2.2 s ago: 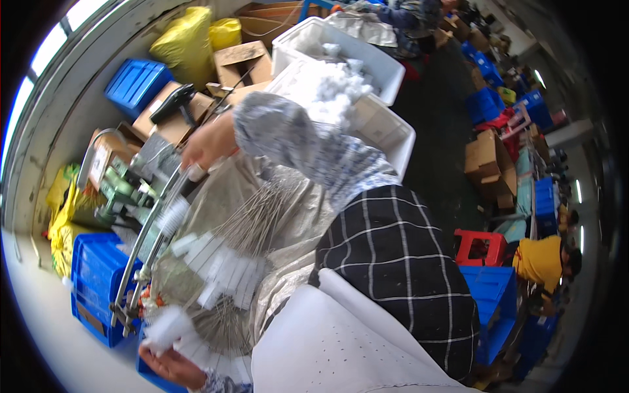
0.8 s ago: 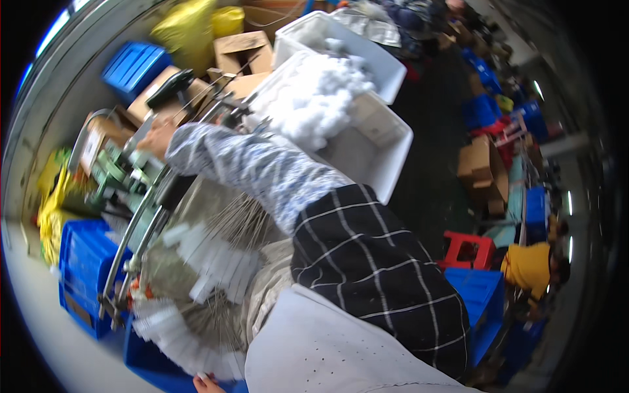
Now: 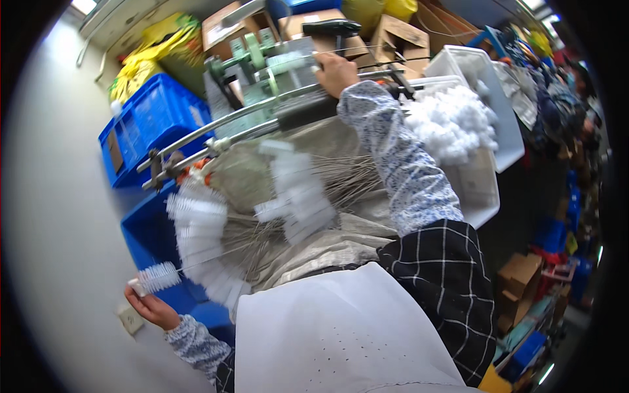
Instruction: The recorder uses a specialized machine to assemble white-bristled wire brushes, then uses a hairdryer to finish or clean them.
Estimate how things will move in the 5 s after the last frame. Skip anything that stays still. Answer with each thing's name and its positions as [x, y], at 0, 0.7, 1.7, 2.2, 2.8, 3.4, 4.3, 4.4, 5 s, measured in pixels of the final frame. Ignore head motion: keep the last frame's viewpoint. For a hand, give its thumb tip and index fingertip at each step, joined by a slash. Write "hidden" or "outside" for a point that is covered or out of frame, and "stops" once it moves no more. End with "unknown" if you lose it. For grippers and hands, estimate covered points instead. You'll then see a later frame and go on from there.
white-bristled wire brush: [293, 63] [248, 74] [315, 48] [320, 46] [309, 87] [297, 141] stops
white-bristled wire brush: [165, 275] [161, 284] [215, 226] [228, 222] [270, 150] [294, 62] [290, 60] [283, 62] [251, 73]
white-bristled wire brush: hidden hidden hidden hidden hidden hidden [168, 287] [164, 282] [187, 276]
sliding machine carriage with black grip: [307, 111] [258, 128] [336, 96] [337, 97] [316, 107] [316, 107] [310, 107] [303, 109] [265, 127]
left hand: [136, 293]/[132, 283] [121, 306]/[115, 292] [150, 247]/[153, 232] [160, 241]/[164, 222] [212, 246]/[213, 237] [205, 295]/[208, 294] [140, 302]/[136, 295] [136, 299]/[134, 292] [146, 291]/[145, 284]
right hand: [316, 71]/[317, 59] [273, 81]/[273, 70] [353, 42]/[339, 39] [359, 46]/[350, 41] [298, 145]/[284, 139] [312, 62]/[301, 53] [319, 65]/[319, 52] [312, 67]/[312, 54] [278, 79]/[278, 66]

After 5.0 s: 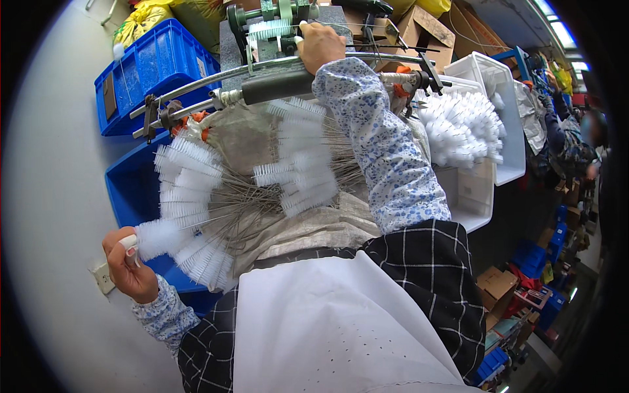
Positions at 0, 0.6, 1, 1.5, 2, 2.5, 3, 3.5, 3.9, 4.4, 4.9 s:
white-bristled wire brush: [274, 29] [330, 24] [333, 48] [333, 48] [340, 43] [346, 39] [369, 39] [290, 83] [232, 128] stops
white-bristled wire brush: [169, 234] [153, 232] [128, 261] [234, 174] [331, 27] [365, 39] [391, 40] [368, 64] [330, 28] [327, 27] [332, 24]
sliding machine carriage with black grip: [278, 86] [354, 72] [342, 77] stops
left hand: [124, 246]/[124, 239] [111, 254]/[108, 243] [84, 289]/[80, 277] [187, 180]/[192, 180] [174, 241]/[176, 240] [158, 235]/[158, 230] [157, 234]/[155, 227] [164, 240]/[175, 231] [156, 201]/[157, 193] [159, 232]/[155, 224] [200, 273]/[203, 269]
right hand: [301, 41]/[304, 29] [384, 27]/[376, 17] [411, 58]/[400, 43] [232, 180]/[224, 175] [350, 34]/[339, 20] [376, 48]/[379, 37] [391, 52]/[397, 38] [379, 75]/[373, 56] [346, 34]/[338, 20] [341, 33]/[330, 20] [355, 31]/[355, 13]

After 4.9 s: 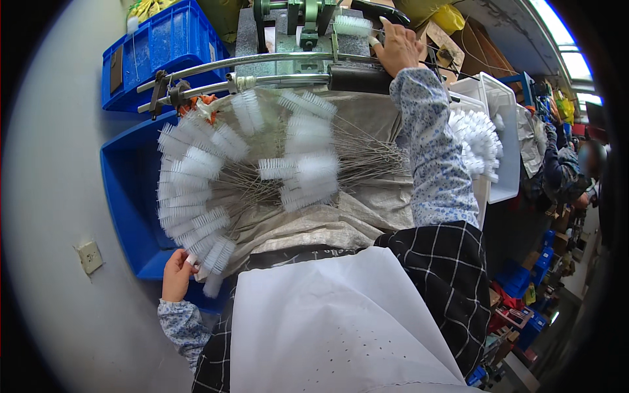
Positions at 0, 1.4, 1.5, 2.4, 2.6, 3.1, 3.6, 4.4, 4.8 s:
white-bristled wire brush: [356, 28] [338, 25] [356, 27] [360, 28] [384, 24] [317, 104] stops
white-bristled wire brush: hidden [166, 223] [189, 194] [260, 177] [208, 188] [177, 231] [196, 219] [160, 257] [225, 213]
sliding machine carriage with black grip: [361, 80] [345, 76] [363, 80] [367, 79] [376, 80] [359, 79] stops
left hand: [190, 260]/[193, 257] [110, 238]/[121, 227] [122, 209]/[138, 200] [201, 162]/[208, 179] [147, 186]/[159, 203] [141, 244]/[151, 247] [201, 266]/[204, 267] [114, 289]/[123, 272] [175, 217]/[190, 221]
right hand: [378, 37]/[380, 20] [366, 40]/[370, 28] [383, 41]/[384, 29] [411, 43]/[405, 36] [427, 44]/[423, 37] [388, 134]/[391, 103] [365, 156]/[372, 124] [248, 208]/[221, 189] [241, 219]/[234, 214]

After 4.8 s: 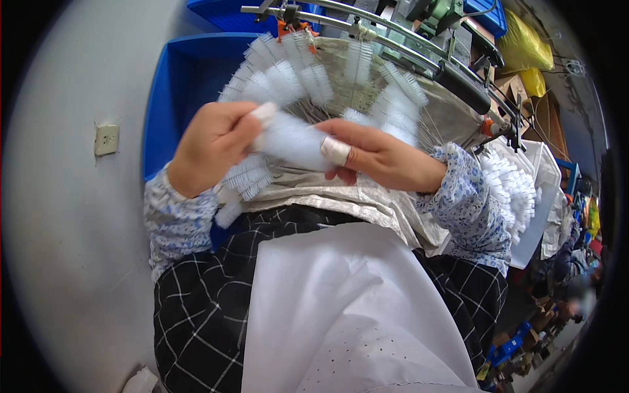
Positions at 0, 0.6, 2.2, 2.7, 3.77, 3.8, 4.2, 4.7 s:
white-bristled wire brush: [297, 141] [499, 109] [463, 46] [463, 46] [449, 30] [446, 29] [427, 16] [469, 46]
white-bristled wire brush: hidden [234, 215] [205, 180] [241, 185] [241, 180] [241, 180] [263, 175] [312, 153]
sliding machine carriage with black grip: [463, 87] [463, 87] [463, 87] [463, 87] [437, 73] [434, 72] [408, 60] [458, 93]
left hand: [257, 111]/[263, 128] [226, 204]/[226, 200] [175, 198]/[183, 173] [214, 202]/[228, 176] [216, 197]/[230, 166] [215, 197]/[229, 167] [233, 193]/[255, 162] [276, 160]/[297, 140]
right hand: [331, 148]/[314, 144] [499, 126]/[504, 103] [477, 61]/[474, 46] [477, 61]/[471, 46] [463, 54]/[471, 47] [461, 52]/[468, 46] [447, 43]/[450, 37] [499, 74]/[498, 63]

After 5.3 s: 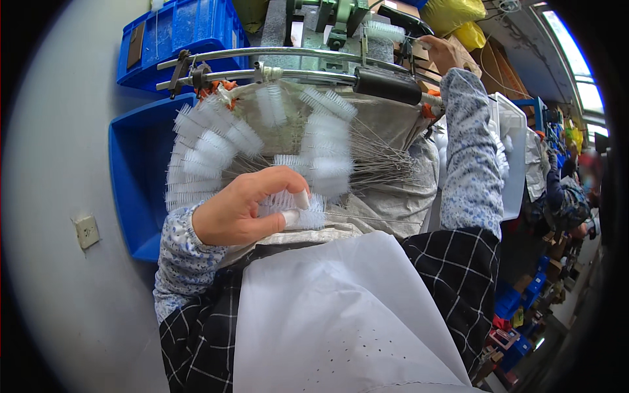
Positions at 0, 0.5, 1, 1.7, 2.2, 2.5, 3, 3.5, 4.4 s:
white-bristled wire brush: [388, 32] [344, 102] hidden hidden hidden hidden hidden hidden hidden
white-bristled wire brush: [305, 211] [360, 140] [377, 37] [371, 33] [410, 31] [403, 74] hidden hidden hidden
white-bristled wire brush: hidden hidden hidden hidden hidden [191, 125] [81, 138] [121, 173] hidden
bunch of white wire brushes: [339, 152] [339, 152] [339, 152] [339, 152] [339, 152] [339, 152] [339, 152] [339, 152] [329, 169]
left hand: [281, 221]/[297, 202] [345, 152]/[351, 135] [359, 125]/[353, 102] [340, 162]/[341, 137] [162, 117]/[163, 111] [171, 111]/[172, 110] [36, 139]/[43, 132] [70, 168]/[77, 165] [204, 158]/[202, 132]
right hand: [430, 46]/[423, 39] [390, 134]/[376, 116] [393, 50]/[390, 39] [394, 45]/[382, 30] [428, 46]/[422, 31] [380, 121]/[365, 69] [275, 195]/[242, 154] [373, 146]/[375, 107] [364, 183]/[370, 164]

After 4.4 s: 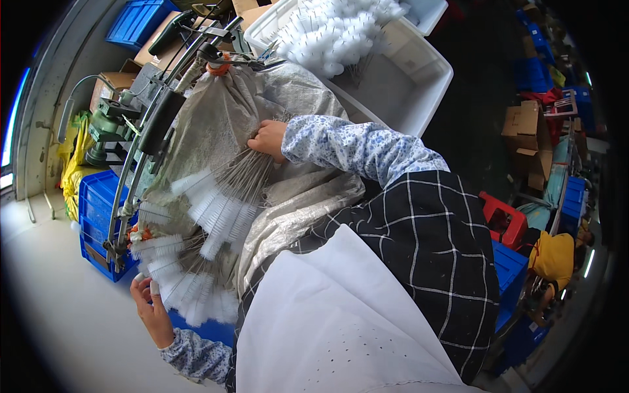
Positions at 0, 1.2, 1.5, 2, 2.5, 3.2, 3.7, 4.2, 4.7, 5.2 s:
bunch of white wire brushes: [228, 195] [367, 48] [350, 70] [352, 91] [368, 100] [356, 91] [369, 95] stops
left hand: [152, 288]/[140, 277] [198, 264]/[189, 252] [230, 212]/[231, 197] [256, 185]/[257, 175] [269, 175]/[274, 161] [275, 177]/[280, 165] [267, 177]/[273, 165] [270, 177]/[276, 165] stops
right hand: [277, 159]/[259, 145] [378, 105]/[381, 85] [368, 112]/[372, 93] [335, 85]/[339, 70] [352, 90]/[355, 78] [356, 93]/[358, 85] [376, 98]/[378, 94] [370, 97]/[373, 99] stops

